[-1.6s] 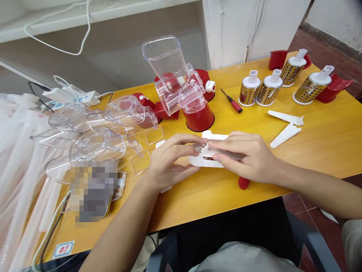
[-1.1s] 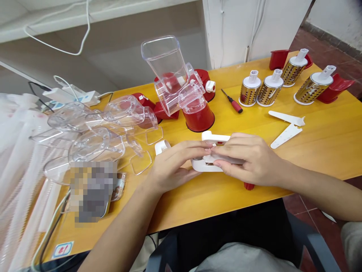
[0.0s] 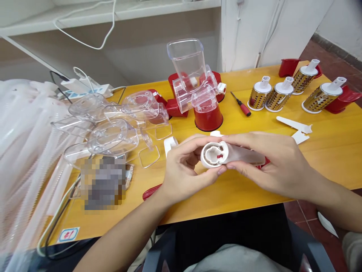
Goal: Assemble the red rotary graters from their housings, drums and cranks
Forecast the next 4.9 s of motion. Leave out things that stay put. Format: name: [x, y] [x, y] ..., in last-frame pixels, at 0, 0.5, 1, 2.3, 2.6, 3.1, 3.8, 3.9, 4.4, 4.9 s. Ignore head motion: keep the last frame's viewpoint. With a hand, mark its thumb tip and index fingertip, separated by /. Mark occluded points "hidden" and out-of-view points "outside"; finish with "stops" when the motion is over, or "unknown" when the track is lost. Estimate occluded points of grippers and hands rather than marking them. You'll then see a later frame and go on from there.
white crank with red grip: [233, 156] [235, 159] [234, 158] [230, 160] [229, 162] [228, 157] [219, 151] [218, 151] [214, 159] [209, 161]
flat white crank cover: [240, 154] [242, 158] [241, 156] [234, 159] [233, 161] [235, 156] hidden hidden hidden hidden
left hand: [232, 175]/[222, 144] [234, 179]/[224, 148] [234, 176]/[224, 147] [231, 173]/[227, 146] [233, 172]/[227, 147] [228, 167]/[219, 141] [230, 159]/[211, 150] [230, 161]/[211, 149] [235, 170]/[222, 154] unknown
right hand: [227, 164]/[216, 143] [231, 168]/[220, 148] [230, 165]/[221, 143] [225, 171]/[219, 151] [224, 171]/[219, 151] [230, 167]/[218, 140] [228, 164]/[227, 155] [229, 166]/[228, 157] [231, 164]/[227, 159] [224, 178]/[222, 159]

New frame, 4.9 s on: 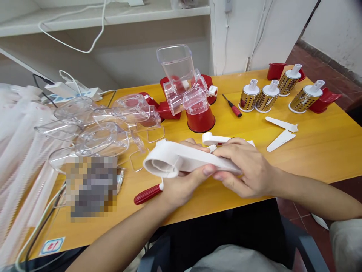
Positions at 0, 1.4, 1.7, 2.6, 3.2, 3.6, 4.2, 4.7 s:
white crank with red grip: [198, 159] [193, 158] [194, 163] [194, 170] stops
white crank with red grip: [213, 149] [213, 149] [213, 149] [235, 147] [238, 163] [225, 151] [223, 152] [219, 153]
flat white crank cover: [281, 140] [281, 140] [281, 140] [273, 125] [241, 122] [226, 138] [227, 144] [223, 147]
right hand: [213, 175]/[211, 157] [214, 157]/[216, 155] [253, 126]/[256, 129] [267, 124]/[273, 125] [240, 129]/[241, 126] [226, 152]/[224, 149] [221, 157]/[212, 137] [224, 156]/[213, 145]

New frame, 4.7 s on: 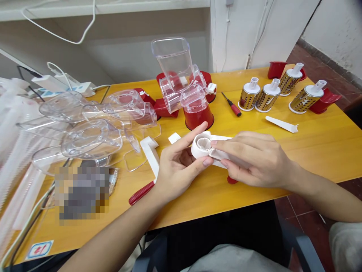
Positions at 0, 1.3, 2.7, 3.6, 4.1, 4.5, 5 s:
white crank with red grip: [218, 157] [220, 158] [211, 160] [209, 158] [210, 145] [217, 153] [222, 159]
flat white crank cover: [223, 153] [224, 155] hidden hidden [212, 142] [219, 153] [224, 160]
left hand: [217, 164]/[208, 125] [220, 167]/[217, 143] [214, 165]/[216, 148] [208, 153]/[210, 152] [199, 146]/[198, 140] [212, 156]/[221, 144] [214, 160]/[228, 147]
right hand: [223, 158]/[212, 147] [223, 161]/[211, 149] [230, 154]/[216, 153] [222, 151]/[223, 150] [228, 150]/[226, 137] [221, 160]/[220, 143] [222, 166]/[220, 152]

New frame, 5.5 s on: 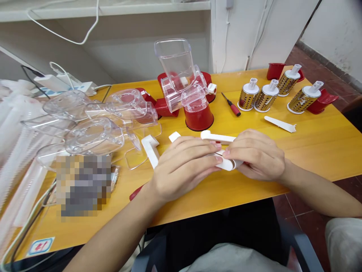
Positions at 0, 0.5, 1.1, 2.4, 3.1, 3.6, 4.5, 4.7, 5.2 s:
white crank with red grip: [221, 162] [219, 164] [213, 176] [215, 160] [215, 151] [214, 172] [211, 178] stops
white crank with red grip: [223, 138] [223, 138] [223, 138] [223, 138] [223, 138] [223, 138] [232, 143] [234, 139] [232, 135]
flat white crank cover: [224, 162] [222, 160] [214, 174] hidden hidden hidden hidden hidden hidden
flat white crank cover: [281, 124] [281, 124] [281, 124] [281, 124] [281, 124] [281, 124] [269, 128] [261, 126] [235, 123]
left hand: [219, 166]/[222, 159] [219, 167]/[220, 158] [236, 197]/[209, 181] [218, 162]/[207, 167] [209, 151]/[205, 145] [202, 157]/[206, 154] [211, 141]/[209, 134] [212, 142]/[210, 134] [217, 142]/[197, 132]
right hand: [227, 161]/[222, 158] [230, 166]/[229, 167] [219, 183]/[219, 178] [218, 160]/[222, 158] [220, 158]/[222, 154] [211, 184]/[206, 159] [264, 125]/[260, 120] [253, 117]/[250, 107] [240, 121]/[240, 117]

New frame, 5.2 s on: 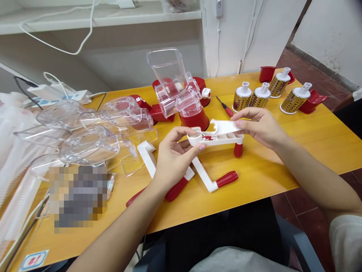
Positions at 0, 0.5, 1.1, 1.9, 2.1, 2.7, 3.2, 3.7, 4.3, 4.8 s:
white crank with red grip: [221, 140] [217, 140] [211, 145] [207, 147] [206, 148] [206, 149] [201, 150] [201, 151] [198, 155] [199, 154]
flat white crank cover: [227, 126] [223, 136] [216, 144] [215, 145] [215, 146] [214, 146] [211, 146] [212, 148] stops
left hand: [211, 146]/[192, 137] [214, 155]/[195, 131] [216, 159]/[206, 134] [219, 160]/[203, 141] [219, 161]/[204, 142] [214, 156]/[205, 141] [213, 158]/[205, 136] [219, 162]/[208, 138] [220, 169]/[206, 145] [219, 167]/[208, 143]
right hand: [233, 124]/[234, 120] [226, 142]/[222, 136] [223, 149]/[216, 143] [224, 151]/[216, 145] [225, 151]/[215, 147] [219, 151]/[214, 147] [216, 153]/[208, 147] [217, 155]/[207, 147] [216, 158]/[205, 151] [216, 158]/[207, 149]

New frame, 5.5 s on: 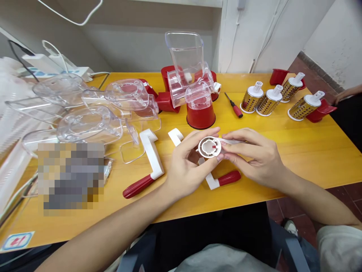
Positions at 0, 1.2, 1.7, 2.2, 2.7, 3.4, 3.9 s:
white crank with red grip: [220, 147] [215, 143] [212, 137] [208, 138] [207, 137] [229, 128] [251, 139]
left hand: [228, 163]/[221, 129] [226, 149]/[214, 148] [228, 148]/[213, 139] [236, 150]/[224, 132] [228, 146]/[218, 135] [218, 141]/[203, 116] [202, 115]/[162, 65]
right hand: [225, 153]/[220, 150] [219, 151]/[219, 150] [214, 155]/[213, 143] [211, 157]/[204, 147] [211, 158]/[219, 160] [229, 136]/[237, 140] [247, 146]/[259, 146]

